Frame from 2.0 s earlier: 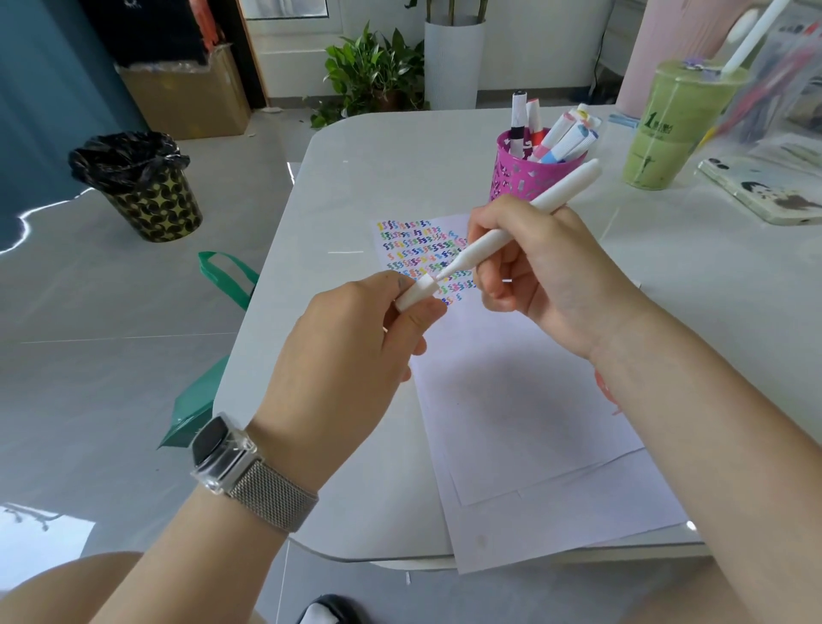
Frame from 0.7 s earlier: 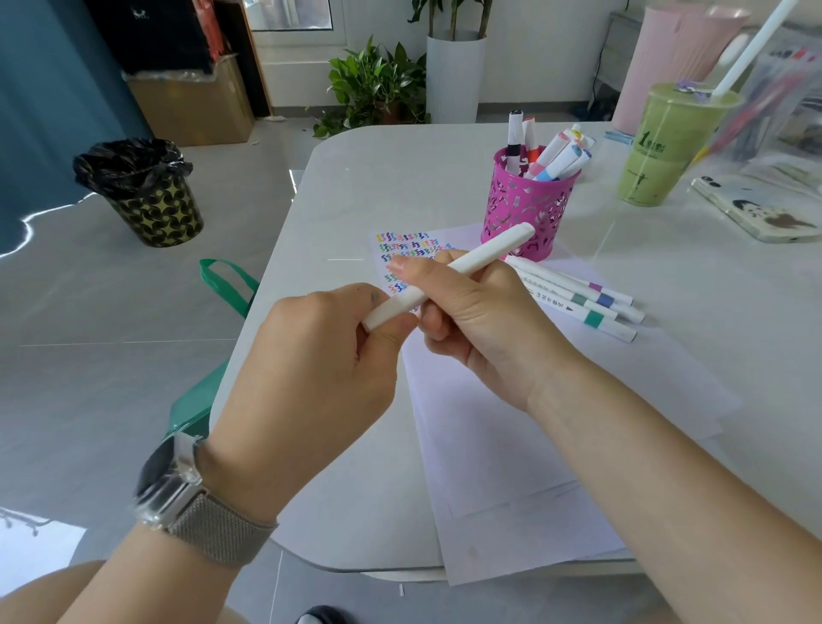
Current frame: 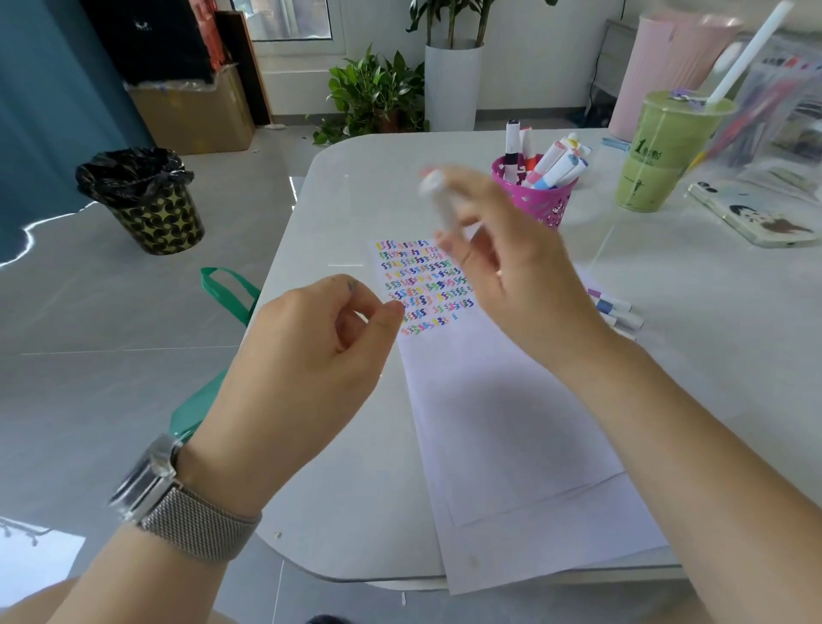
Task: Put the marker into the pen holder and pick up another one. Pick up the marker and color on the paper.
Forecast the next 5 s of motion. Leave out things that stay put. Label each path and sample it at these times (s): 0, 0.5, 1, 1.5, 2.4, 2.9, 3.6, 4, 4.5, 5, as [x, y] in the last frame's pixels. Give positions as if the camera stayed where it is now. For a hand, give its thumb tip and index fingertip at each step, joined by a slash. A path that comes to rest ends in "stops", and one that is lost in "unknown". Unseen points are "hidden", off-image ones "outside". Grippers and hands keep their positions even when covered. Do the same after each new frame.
all-white marker: [446, 208] [587, 145] [541, 171] [548, 171] stops
white marker with teal band: [575, 315] [575, 315] [575, 315] [570, 320] [480, 242] [481, 233] [488, 271] [543, 273] [605, 259] [619, 223]
white marker cap: [434, 185] [630, 114] hidden hidden hidden hidden hidden hidden hidden hidden
white cap of teal marker: [619, 336] [619, 336] [619, 336] [619, 347] hidden hidden hidden [491, 341] [546, 323] [499, 358]
left hand: [396, 300]/[385, 331] [406, 332]/[411, 329] [403, 336]/[411, 336] [401, 339]/[416, 337] [446, 298]/[463, 353] [440, 289]/[442, 350] [469, 332]/[473, 389] [512, 340]/[469, 395] [532, 345]/[488, 391] [521, 367]/[473, 422]
right hand: [442, 229]/[423, 172] [594, 141]/[577, 130] [563, 162]/[545, 136] [546, 325]/[536, 307] [420, 260]/[454, 282] [428, 248]/[467, 281] [472, 243]/[514, 279] [522, 196]/[527, 254] [497, 218]/[513, 257] [567, 186]/[587, 209]

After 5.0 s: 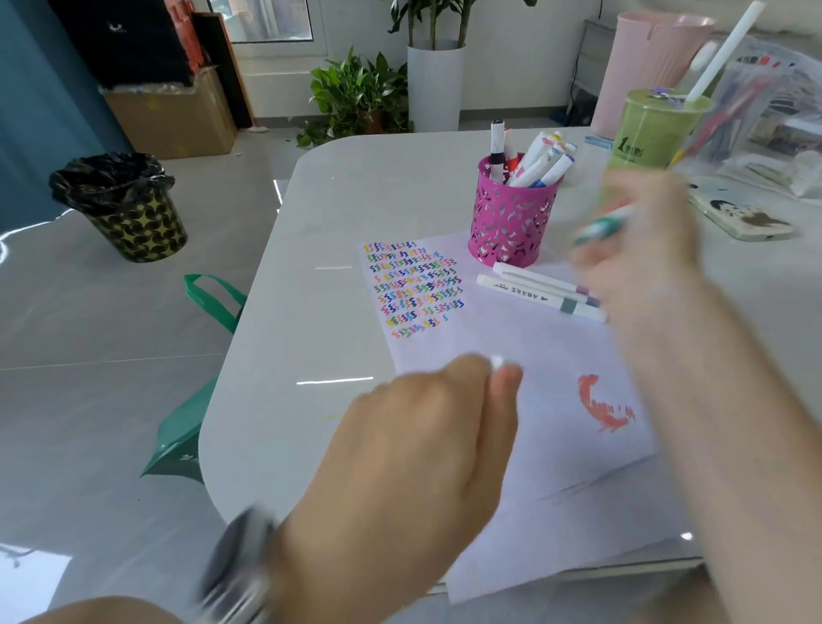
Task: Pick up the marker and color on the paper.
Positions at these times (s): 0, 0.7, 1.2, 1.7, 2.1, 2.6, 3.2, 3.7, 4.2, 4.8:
white marker with teal band: [613, 223] [508, 266] [502, 268] [501, 268] [524, 236] [503, 264] [472, 294] [467, 310] [467, 317] [401, 287]
white cap of teal marker: [496, 364] [435, 377] [430, 388] [431, 387] [420, 371] [411, 357] [425, 362] [442, 371] [445, 379] [357, 309]
left hand: [516, 370]/[468, 427] [468, 385]/[425, 410] [461, 387]/[403, 422] [460, 387]/[404, 421] [457, 372]/[406, 398] [439, 357]/[411, 387] [458, 362]/[444, 378] [430, 368]/[417, 357] [412, 361]/[416, 359] [382, 294]/[369, 338]
right hand: [554, 185]/[575, 208] [461, 271]/[478, 293] [465, 279]/[484, 295] [462, 280]/[480, 294] [465, 226]/[485, 247] [463, 236]/[494, 277] [423, 277]/[485, 296] [437, 317]/[484, 319] [440, 314]/[484, 317] [405, 269]/[433, 176]

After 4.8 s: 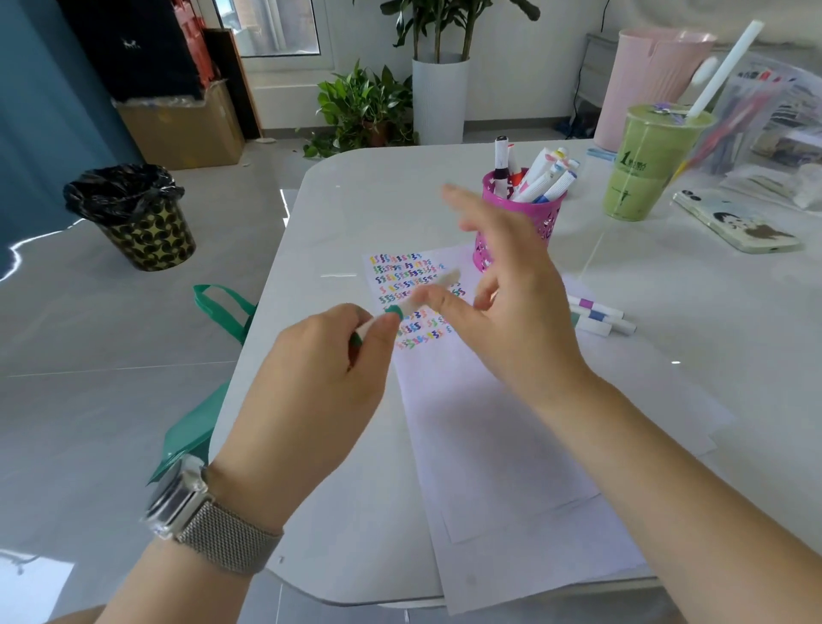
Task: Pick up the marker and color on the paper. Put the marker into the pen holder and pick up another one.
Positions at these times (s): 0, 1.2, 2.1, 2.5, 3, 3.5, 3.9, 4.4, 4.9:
white marker with teal band: [410, 302] [574, 152] [527, 179] stops
white marker with gray-green band: [588, 324] [588, 324] [588, 324] [532, 310] [469, 264] [491, 297] [499, 273] [570, 237] [519, 272]
white cap of teal marker: [370, 328] [613, 121] hidden hidden hidden hidden hidden hidden hidden
white cap of gray-green marker: [595, 327] [595, 327] [595, 327] [509, 327] [411, 327] [454, 364] [451, 340] [421, 378] [417, 388]
left hand: [390, 308]/[376, 350] [416, 345]/[420, 335] [412, 343]/[416, 334] [413, 345]/[417, 333] [430, 323]/[427, 357] [483, 377]/[432, 411] [482, 344]/[438, 390] [447, 386]/[394, 417] [441, 388]/[415, 409]
right hand: [412, 282]/[440, 194] [611, 145]/[600, 92] [539, 215]/[530, 195] [526, 312]/[514, 299] [412, 261]/[448, 290] [443, 284]/[481, 301] [453, 277]/[476, 296] [507, 217]/[504, 256] [471, 291]/[490, 309]

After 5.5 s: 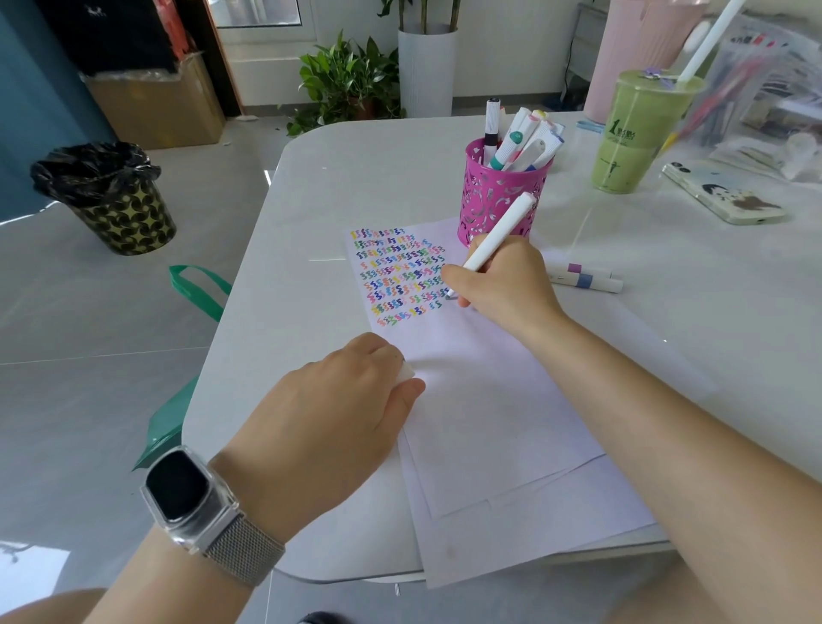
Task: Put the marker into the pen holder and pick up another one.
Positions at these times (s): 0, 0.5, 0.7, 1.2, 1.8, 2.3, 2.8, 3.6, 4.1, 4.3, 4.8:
white marker with gray-green band: [493, 242] [495, 238] [533, 208] [510, 235] [459, 266] [473, 247] [476, 286] [453, 260] [399, 284] [404, 257] [614, 114]
white cap of gray-green marker: [405, 373] [403, 372] [406, 367] [397, 358] [404, 345] [420, 311] hidden hidden [335, 306] [354, 240] [677, 95]
left hand: [422, 369]/[402, 379] [418, 369]/[401, 379] [426, 365]/[398, 388] [422, 357]/[387, 386] [431, 342]/[408, 359] [418, 307]/[419, 332] [413, 312]/[414, 348] [388, 276]/[389, 342] [346, 272]/[367, 311] [344, 266]/[354, 258] [364, 301]/[359, 272]
right hand: [450, 271]/[466, 285] [450, 269]/[469, 284] [464, 210]/[474, 238] [458, 219]/[467, 257] [415, 245]/[443, 286] [406, 243]/[466, 280] [419, 291]/[462, 297] [501, 179]/[499, 233] [381, 300]/[373, 280] [391, 278]/[390, 266] [616, 114]/[682, 73]

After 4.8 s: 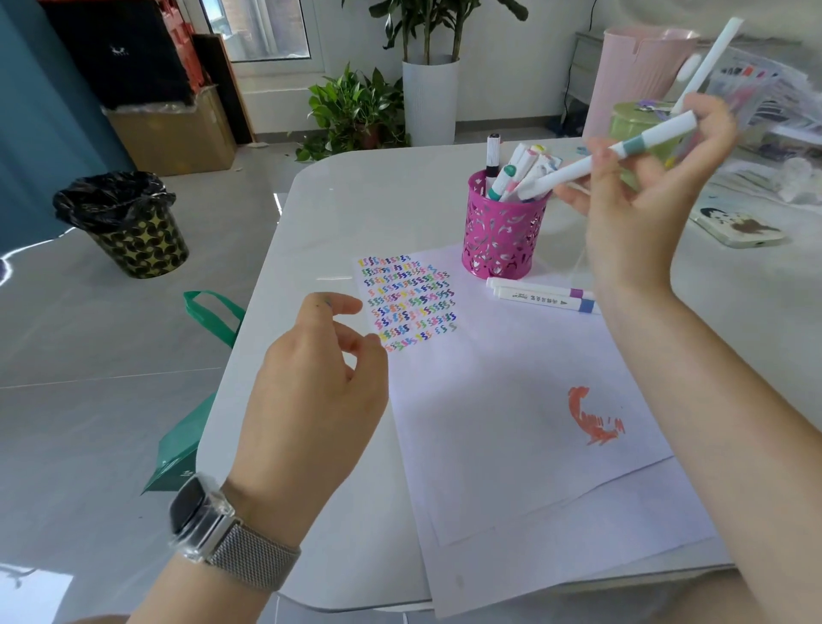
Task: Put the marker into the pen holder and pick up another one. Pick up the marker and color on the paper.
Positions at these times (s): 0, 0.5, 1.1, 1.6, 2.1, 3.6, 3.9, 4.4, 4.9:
white marker with gray-green band: [605, 157] [523, 190] [513, 193] stops
white marker with blue band: [552, 299] [552, 299] [539, 301] [459, 288] [433, 286] [482, 312] [539, 287] [578, 220] [518, 250]
white cap of blue marker: hidden hidden hidden [454, 363] hidden [456, 364] [509, 330] [438, 365] [410, 386]
left hand: [373, 331]/[367, 302] [377, 332]/[374, 306] [387, 353]/[404, 348] [413, 342]/[401, 331] [423, 325]/[442, 368] [481, 350]/[447, 419] [535, 312]/[496, 385] [467, 359]/[414, 404] [435, 375]/[386, 409]
right hand: [609, 152]/[669, 114] [540, 193]/[525, 157] [535, 313]/[521, 303] [438, 261]/[456, 276] [412, 270]/[437, 312] [475, 216]/[493, 284] [512, 198]/[538, 232] [614, 171]/[566, 226] [487, 237]/[478, 259]

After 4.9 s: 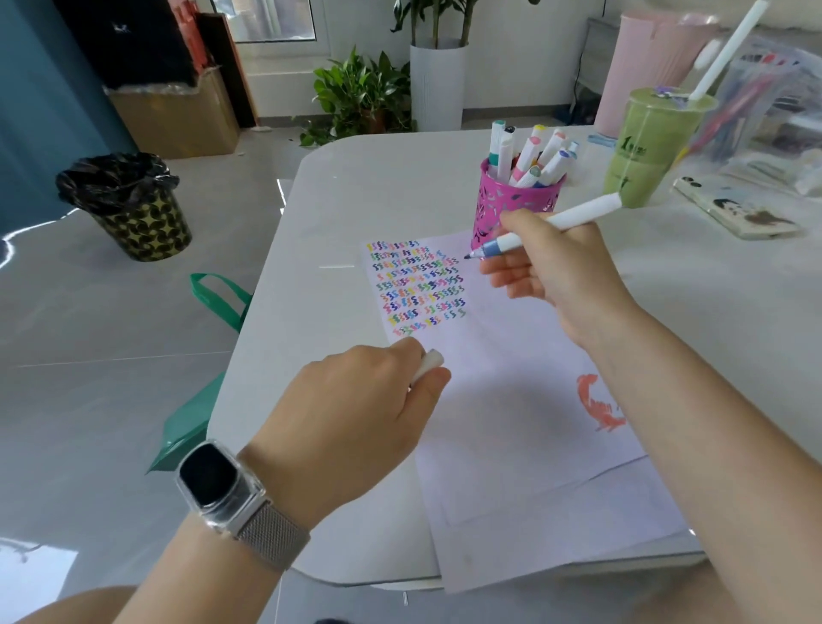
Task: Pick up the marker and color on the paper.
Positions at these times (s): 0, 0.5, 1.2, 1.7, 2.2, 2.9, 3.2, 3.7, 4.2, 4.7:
white marker with blue band: [546, 225] [529, 258] [517, 264] [562, 227] [514, 258] [475, 293] [479, 301] [444, 264] [434, 256] [607, 120]
white cap of blue marker: [428, 364] [430, 373] [430, 374] [428, 359] [415, 335] [415, 313] [411, 332] [389, 300] [382, 259] [662, 75]
left hand: [448, 356]/[398, 390] [446, 374]/[399, 402] [444, 368]/[402, 403] [441, 356]/[412, 375] [439, 332]/[414, 363] [429, 309]/[412, 322] [427, 331]/[408, 345] [417, 281]/[419, 315] [395, 278]/[397, 283] [396, 325]/[389, 289]
right hand: [500, 221]/[491, 242] [484, 274]/[511, 282] [473, 279]/[498, 289] [499, 226]/[518, 249] [454, 231]/[456, 281] [429, 289]/[462, 298] [427, 301]/[476, 305] [449, 211]/[465, 219] [428, 261]/[403, 210] [614, 120]/[659, 94]

